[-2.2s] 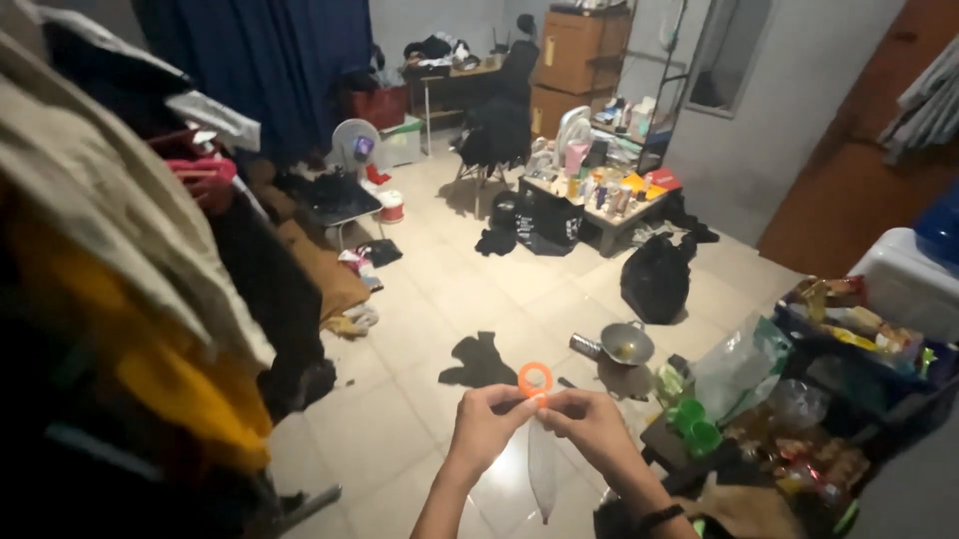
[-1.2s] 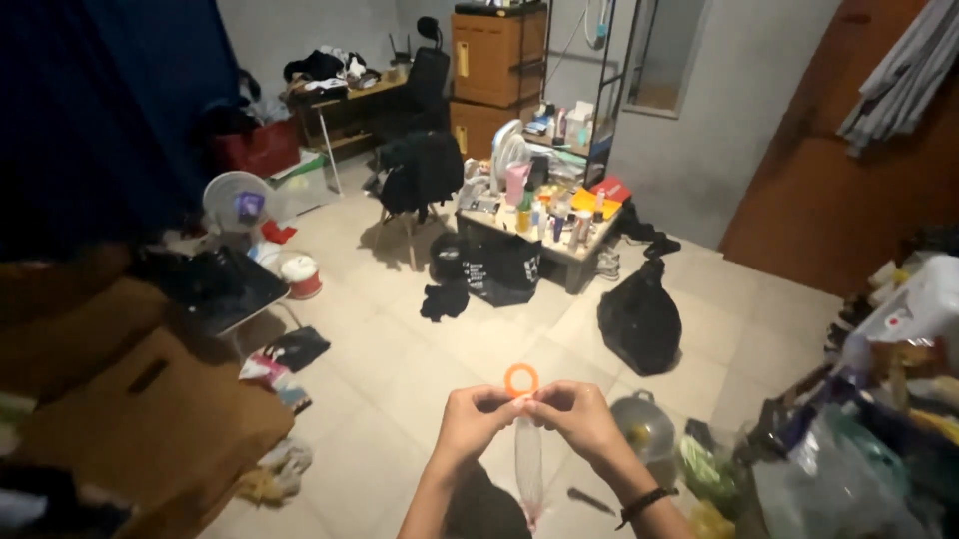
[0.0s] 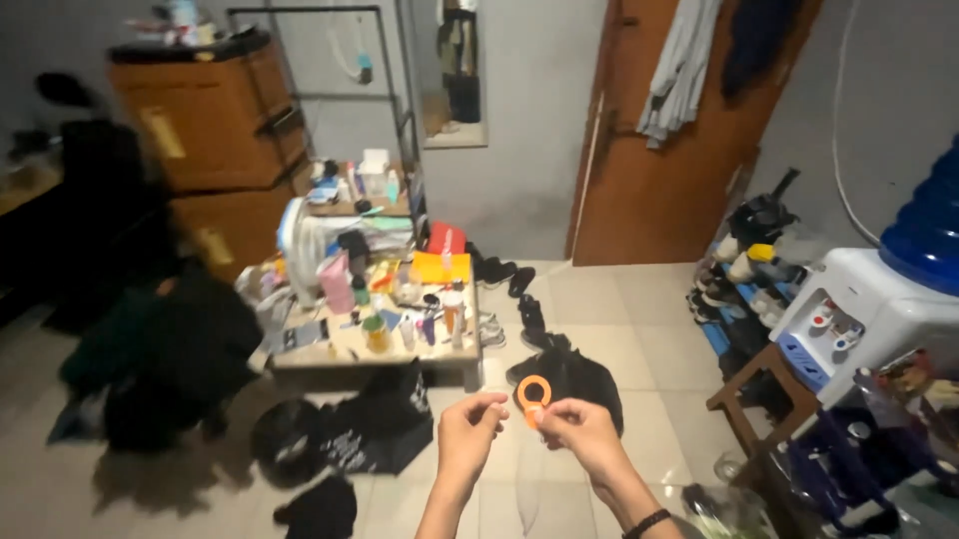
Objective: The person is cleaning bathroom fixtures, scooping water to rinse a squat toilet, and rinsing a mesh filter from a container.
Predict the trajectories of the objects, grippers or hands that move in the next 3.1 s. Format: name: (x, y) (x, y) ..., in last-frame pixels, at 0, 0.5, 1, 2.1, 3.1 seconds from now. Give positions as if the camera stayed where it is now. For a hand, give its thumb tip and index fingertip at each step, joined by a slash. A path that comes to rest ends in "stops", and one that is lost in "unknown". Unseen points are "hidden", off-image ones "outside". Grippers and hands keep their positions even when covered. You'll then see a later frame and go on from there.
white mesh filter with orange ring: (533, 431) (519, 304) (544, 261) (583, 346) (566, 365)
left hand: (499, 406)/(508, 399) (494, 293)/(503, 292) (536, 248)/(541, 247) (552, 379)/(552, 381) (544, 384)/(543, 387)
right hand: (541, 415)/(541, 420) (524, 293)/(526, 300) (556, 252)/(557, 256) (587, 320)/(589, 323) (570, 342)/(575, 346)

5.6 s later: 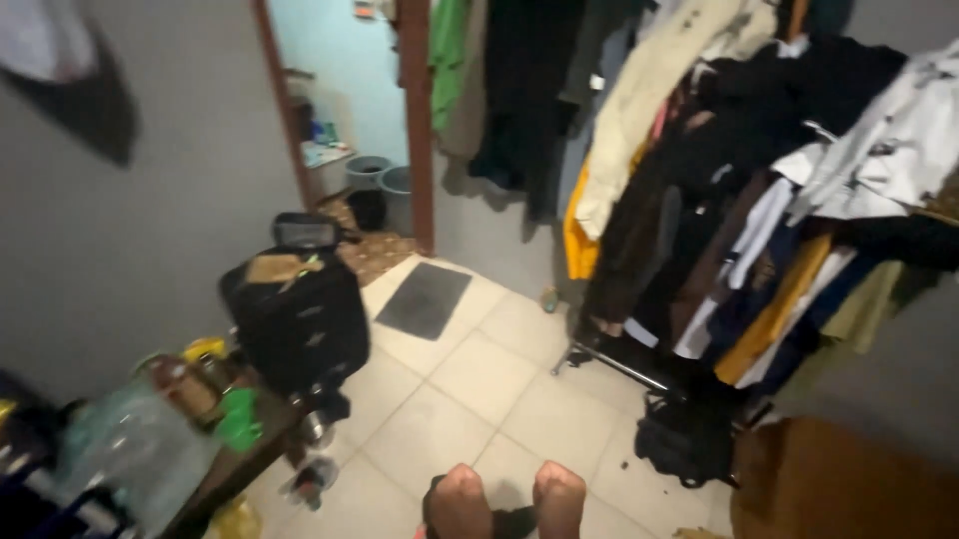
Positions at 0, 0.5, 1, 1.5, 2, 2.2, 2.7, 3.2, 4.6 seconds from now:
left hand: (469, 486)/(470, 493) (508, 305)/(511, 314) (490, 221)/(495, 226) (445, 174)/(448, 179) (393, 144)/(400, 151) (378, 133)/(382, 139) (338, 116)/(340, 121) (310, 109)/(316, 117) (234, 96)/(238, 100)
right hand: (549, 485)/(544, 492) (563, 311)/(557, 319) (525, 219)/(523, 224) (479, 172)/(477, 169) (418, 138)/(415, 139) (402, 132)/(400, 141) (357, 108)/(357, 113) (333, 97)/(335, 97) (249, 89)/(247, 92)

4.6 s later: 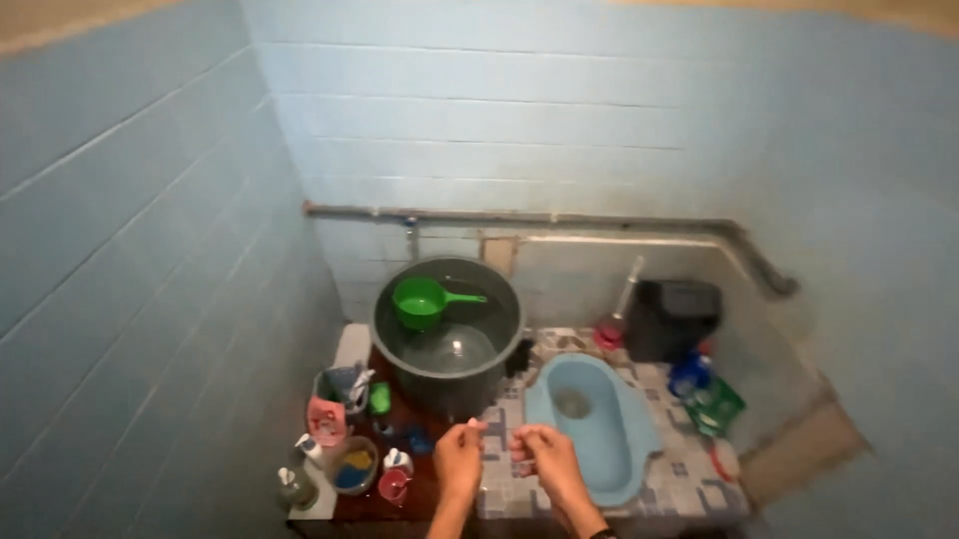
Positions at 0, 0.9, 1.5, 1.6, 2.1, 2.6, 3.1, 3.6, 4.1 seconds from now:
left hand: (473, 423)/(483, 428) (435, 372)/(434, 364) (420, 375)/(424, 366) (408, 384)/(419, 376) (399, 357)/(416, 342) (389, 392)/(393, 384) (377, 469)/(399, 457) outside outside
right hand: (527, 433)/(517, 435) (478, 347)/(478, 357) (431, 343)/(418, 357) (425, 350)/(408, 358) (415, 347)/(398, 345) (420, 357)/(408, 365) (404, 426)/(413, 438) (382, 518)/outside outside

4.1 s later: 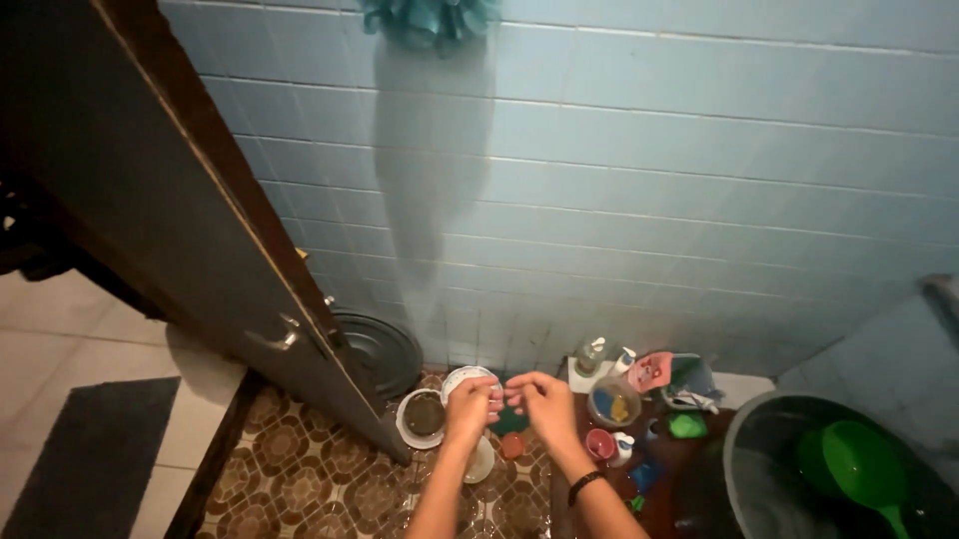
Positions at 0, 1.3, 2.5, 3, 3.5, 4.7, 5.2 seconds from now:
left hand: (486, 385)/(495, 380) (468, 396)/(477, 383) (477, 389)/(488, 384) (533, 391)/(540, 385) (570, 389)/(577, 383) (610, 379)/(619, 378) (631, 388)/(640, 386)
right hand: (526, 384)/(512, 385) (560, 382)/(547, 382) (583, 395)/(570, 394) (649, 414)/(635, 410) (721, 416)/(708, 413) (730, 451)/(724, 439) (734, 457)/(722, 449)

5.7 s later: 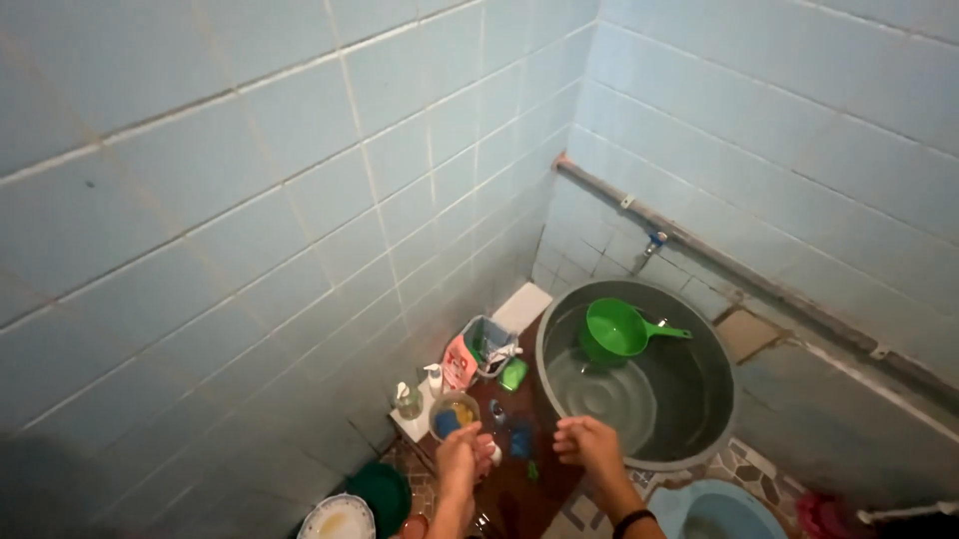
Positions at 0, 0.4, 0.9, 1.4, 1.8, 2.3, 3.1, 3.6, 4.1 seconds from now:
dark gray swing-lid trash bin: (917, 527) (917, 527) (917, 527) (917, 527) (917, 527) (917, 527) (917, 527) (917, 527) outside
left hand: (471, 429)/(478, 423) (466, 419)/(474, 413) (473, 411)/(479, 405) (533, 406)/(538, 416) (619, 454)/(627, 460) (665, 528)/(672, 529) outside outside outside
right hand: (573, 427)/(560, 423) (573, 413)/(561, 410) (583, 410)/(572, 406) (684, 456)/(670, 449) outside outside outside outside outside

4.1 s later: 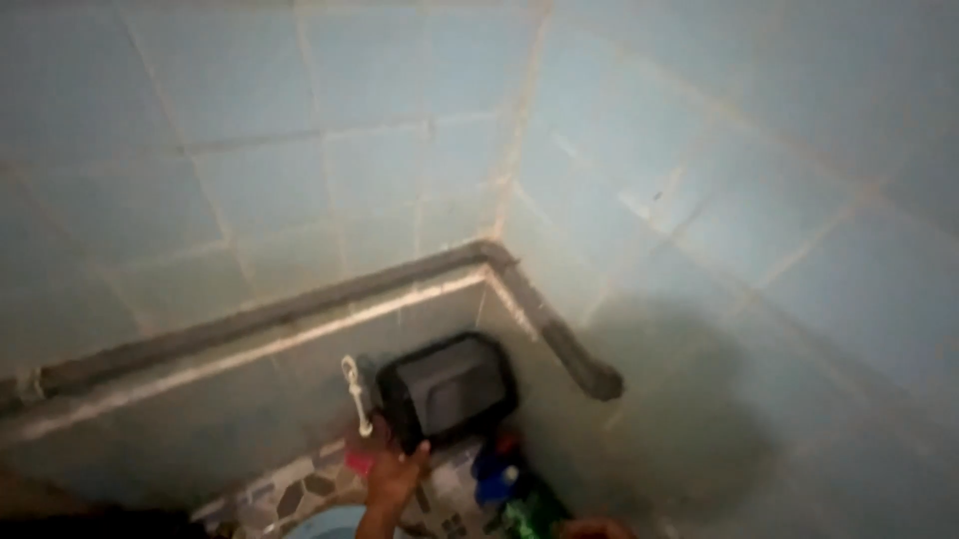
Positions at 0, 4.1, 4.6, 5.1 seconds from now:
dark gray swing-lid trash bin: (447, 394) outside outside outside
right hand: (579, 506)/(571, 497) outside outside outside

